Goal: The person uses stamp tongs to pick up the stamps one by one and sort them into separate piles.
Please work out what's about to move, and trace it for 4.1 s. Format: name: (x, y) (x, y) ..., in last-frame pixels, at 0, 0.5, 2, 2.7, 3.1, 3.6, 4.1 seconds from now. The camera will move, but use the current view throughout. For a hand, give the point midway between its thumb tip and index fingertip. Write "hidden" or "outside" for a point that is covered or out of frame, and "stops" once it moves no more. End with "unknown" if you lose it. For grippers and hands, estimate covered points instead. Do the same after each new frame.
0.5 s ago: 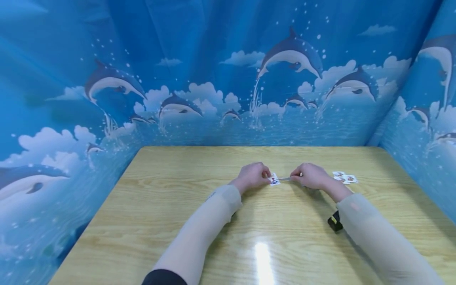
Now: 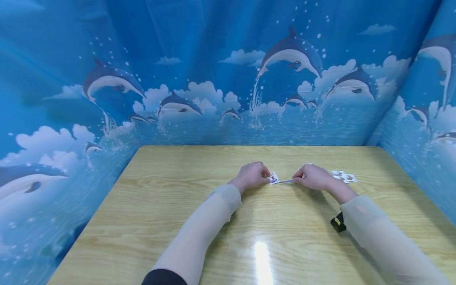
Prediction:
metal stamp tongs: (289, 181) (289, 178) (298, 173) (329, 186) (329, 188) (330, 184) (297, 194)
white stamp with purple figure: (274, 179) (274, 179) (282, 175) (309, 185) stops
left hand: (270, 179) (270, 179) (272, 181) (243, 182) (223, 184) (193, 181) (168, 180)
right hand: (292, 181) (289, 177) (299, 174) (330, 185) (329, 189) (330, 187) (299, 198)

